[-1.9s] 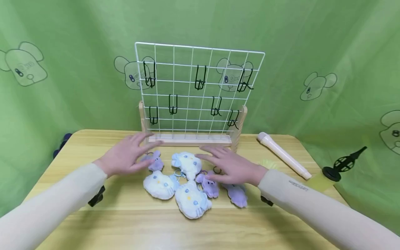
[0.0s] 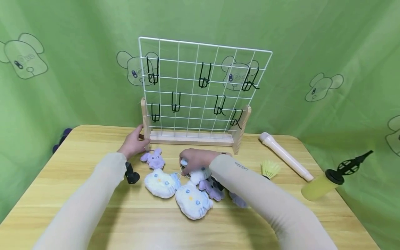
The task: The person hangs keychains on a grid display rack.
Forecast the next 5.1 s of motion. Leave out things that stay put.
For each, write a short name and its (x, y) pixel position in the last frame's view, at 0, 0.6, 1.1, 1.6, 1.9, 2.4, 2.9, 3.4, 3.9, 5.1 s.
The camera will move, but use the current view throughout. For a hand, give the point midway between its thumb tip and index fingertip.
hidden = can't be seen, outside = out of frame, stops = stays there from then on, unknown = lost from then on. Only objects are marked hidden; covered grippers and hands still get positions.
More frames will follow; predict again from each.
white cat plush keychain: (198, 174) (201, 173) (199, 169) (198, 169) (194, 167) (182, 155) (165, 139) (168, 123) (146, 108) (154, 103)
right hand: (192, 169) (195, 165) (198, 154) (201, 149) (201, 145) (194, 137) (185, 117) (179, 92) (163, 76) (168, 76)

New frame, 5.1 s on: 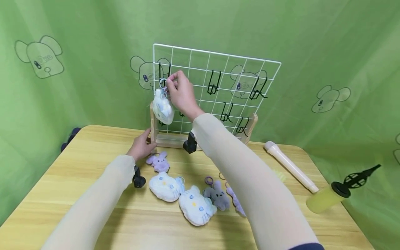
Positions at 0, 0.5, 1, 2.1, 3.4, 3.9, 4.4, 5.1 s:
white cat plush keychain: (166, 187) (166, 187) (166, 187) (166, 188) (174, 181) (182, 173) (203, 156) (211, 119)
right hand: (178, 81) (185, 89) (196, 122) (192, 181) (200, 163) (205, 153) (221, 128) (230, 89)

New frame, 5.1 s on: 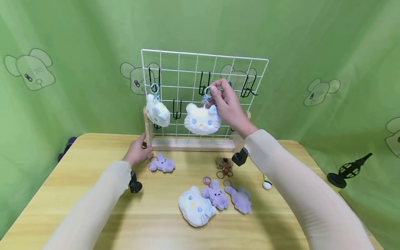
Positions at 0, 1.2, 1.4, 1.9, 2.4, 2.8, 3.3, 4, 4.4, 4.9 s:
right hand: (220, 89) (217, 88) (218, 88) (224, 90) (236, 97) (221, 153) (214, 188) (216, 192) (215, 191) (214, 187)

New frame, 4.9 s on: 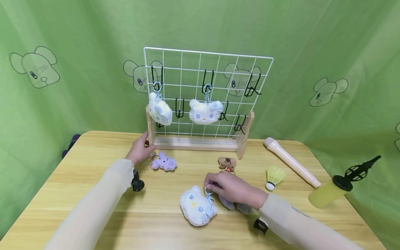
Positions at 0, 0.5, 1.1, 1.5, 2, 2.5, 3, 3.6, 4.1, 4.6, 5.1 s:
white cat plush keychain: (198, 207) (197, 203) (206, 190) (225, 170) (251, 132) (248, 118) (246, 114) (244, 115) (248, 114) stops
right hand: (216, 187) (216, 178) (224, 163) (243, 140) (274, 101) (269, 88) (265, 85) (264, 90) (274, 92) (269, 111) (224, 165)

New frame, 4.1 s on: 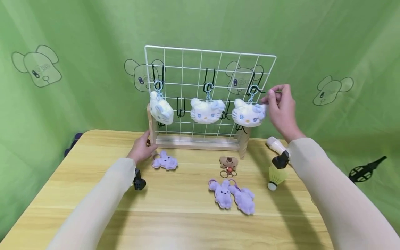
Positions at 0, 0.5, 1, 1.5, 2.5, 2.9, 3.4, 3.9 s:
purple bunny plush keychain: (223, 194) (223, 194) (223, 194) (223, 197) (222, 201) (219, 199) (213, 187) (192, 156)
right hand: (277, 91) (271, 110) (226, 164) (222, 180) (222, 180) (223, 174) (216, 163) (200, 133)

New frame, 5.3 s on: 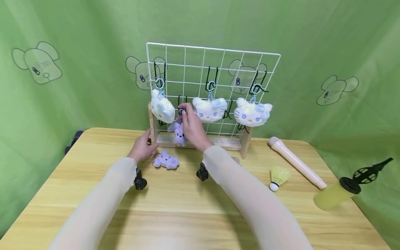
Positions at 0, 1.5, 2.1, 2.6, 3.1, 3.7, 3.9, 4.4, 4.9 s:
purple bunny plush keychain: (245, 203) (245, 203) (245, 203) (248, 206) (247, 208) (226, 179) (231, 165) (238, 159) (229, 144)
right hand: (191, 110) (220, 152) (241, 181) (240, 186) (243, 186) (250, 162) (254, 149) (251, 136) (244, 122)

